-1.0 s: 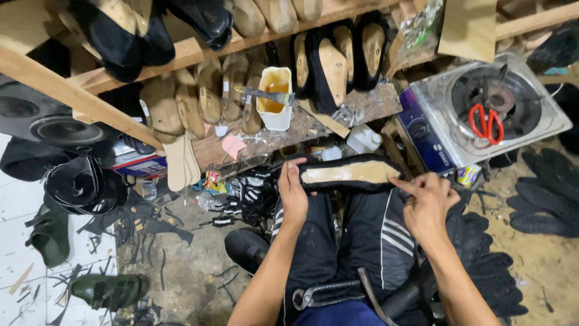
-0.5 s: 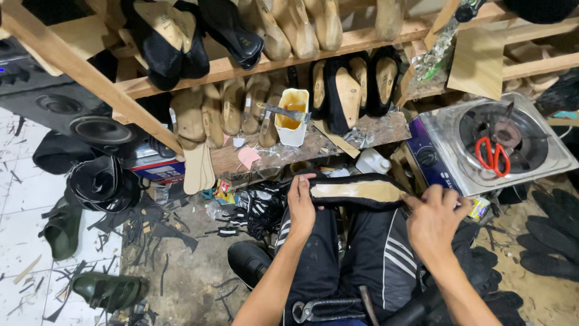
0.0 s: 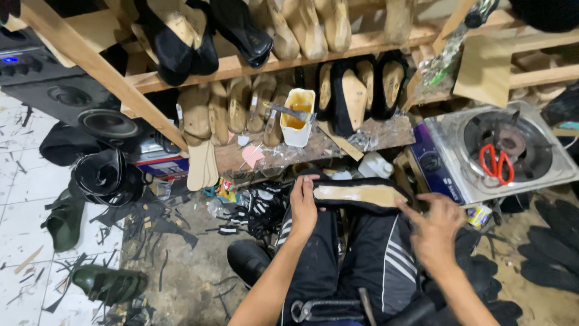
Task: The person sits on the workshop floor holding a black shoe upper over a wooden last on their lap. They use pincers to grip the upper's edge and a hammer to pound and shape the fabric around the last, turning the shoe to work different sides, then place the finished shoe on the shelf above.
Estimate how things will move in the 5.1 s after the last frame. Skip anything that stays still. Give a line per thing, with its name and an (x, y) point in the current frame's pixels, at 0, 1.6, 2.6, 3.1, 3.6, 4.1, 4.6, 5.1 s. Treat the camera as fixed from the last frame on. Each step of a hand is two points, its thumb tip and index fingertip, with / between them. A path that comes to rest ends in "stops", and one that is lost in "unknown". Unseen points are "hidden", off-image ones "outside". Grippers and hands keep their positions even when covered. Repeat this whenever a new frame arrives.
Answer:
black shoe on wooden last: (360, 194) (362, 194) (369, 199) (382, 17) outside stops
left hand: (309, 178)/(320, 177) (305, 177)/(318, 178) (321, 210)/(334, 203) (347, 49)/(366, 41) (350, 23)/(376, 14) (333, 185)/(327, 168) (326, 182)/(319, 168) (328, 183)/(321, 168)
right hand: (426, 225)/(404, 199) (443, 221)/(428, 199) unknown

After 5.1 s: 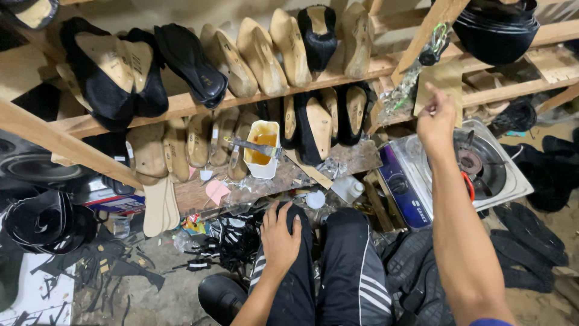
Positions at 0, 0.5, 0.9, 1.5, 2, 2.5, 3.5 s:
left hand: (297, 218)/(289, 203) (298, 217)/(290, 202) (297, 216)/(289, 202) (295, 216)/(286, 201) (291, 223)/(278, 205) (300, 262)/(282, 231) (308, 273)/(295, 239)
right hand: (425, 112)/(426, 82) (411, 117)/(427, 76) (411, 114)/(425, 80) (352, 195)/(358, 175) (350, 200)/(349, 186) (343, 211)/(338, 201) (334, 240)/(329, 230)

